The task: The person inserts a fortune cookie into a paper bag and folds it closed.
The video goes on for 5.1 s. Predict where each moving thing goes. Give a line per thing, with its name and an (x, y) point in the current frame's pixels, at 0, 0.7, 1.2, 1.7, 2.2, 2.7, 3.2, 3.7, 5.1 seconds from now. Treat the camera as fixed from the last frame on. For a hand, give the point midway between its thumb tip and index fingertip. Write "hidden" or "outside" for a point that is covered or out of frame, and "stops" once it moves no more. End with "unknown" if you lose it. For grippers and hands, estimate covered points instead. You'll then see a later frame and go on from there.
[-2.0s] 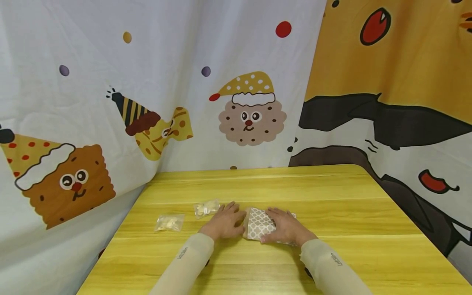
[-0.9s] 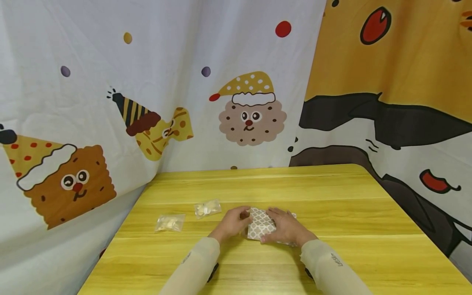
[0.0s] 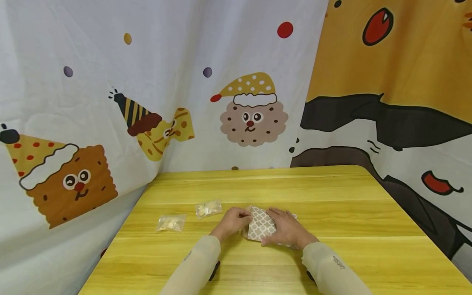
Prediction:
fortune cookie in clear wrapper: (209, 209) (209, 209) (209, 209) (209, 209) (209, 209) (209, 209) (209, 209) (210, 209) (218, 214)
left hand: (254, 219) (249, 218) (248, 215) (233, 203) (240, 211) (242, 221) (235, 208) (215, 202) (216, 216)

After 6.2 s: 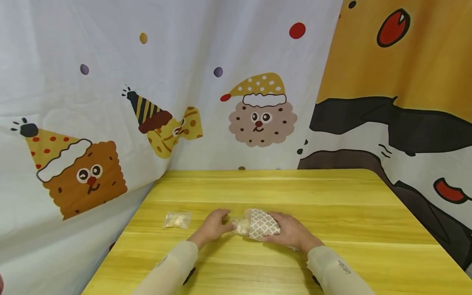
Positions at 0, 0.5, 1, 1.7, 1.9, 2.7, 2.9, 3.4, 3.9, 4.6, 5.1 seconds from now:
fortune cookie in clear wrapper: (178, 220) (178, 220) (178, 220) (178, 220) (179, 221) (185, 222) (187, 222) (216, 219) (238, 221) (242, 226) (245, 226)
left hand: (235, 220) (243, 224) (248, 222) (213, 210) (193, 208) (179, 222) (183, 223) (213, 219) (238, 222) (235, 221) (240, 223)

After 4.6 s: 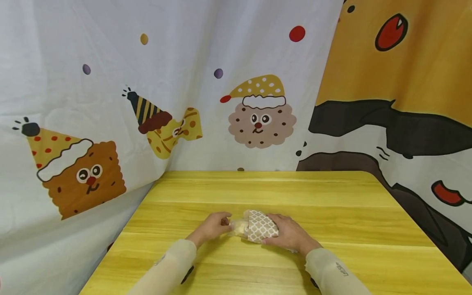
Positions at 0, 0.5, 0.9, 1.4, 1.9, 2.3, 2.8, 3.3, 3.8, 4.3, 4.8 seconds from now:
patterned paper bag: (267, 228) (267, 228) (267, 228) (266, 228) (266, 203) (260, 209) (263, 210) (266, 212) (258, 215) (261, 216) (261, 220)
left hand: (233, 222) (238, 224) (244, 222) (249, 224) (248, 191) (259, 202) (258, 201) (256, 202) (256, 202) (256, 201) (249, 201)

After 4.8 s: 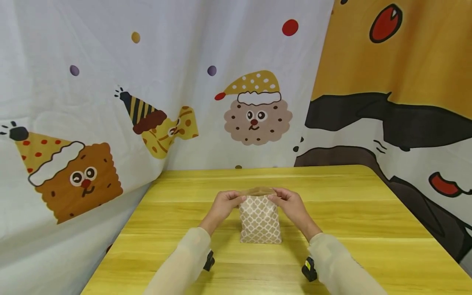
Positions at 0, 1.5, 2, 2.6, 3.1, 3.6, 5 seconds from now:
patterned paper bag: (260, 217) (259, 222) (261, 223) (264, 228) (264, 227) (253, 224) (261, 236)
left hand: (247, 199) (255, 201) (259, 202) (245, 205) (259, 202) (249, 202) (248, 210)
right hand: (271, 196) (265, 202) (260, 199) (264, 204) (263, 201) (279, 201) (275, 212)

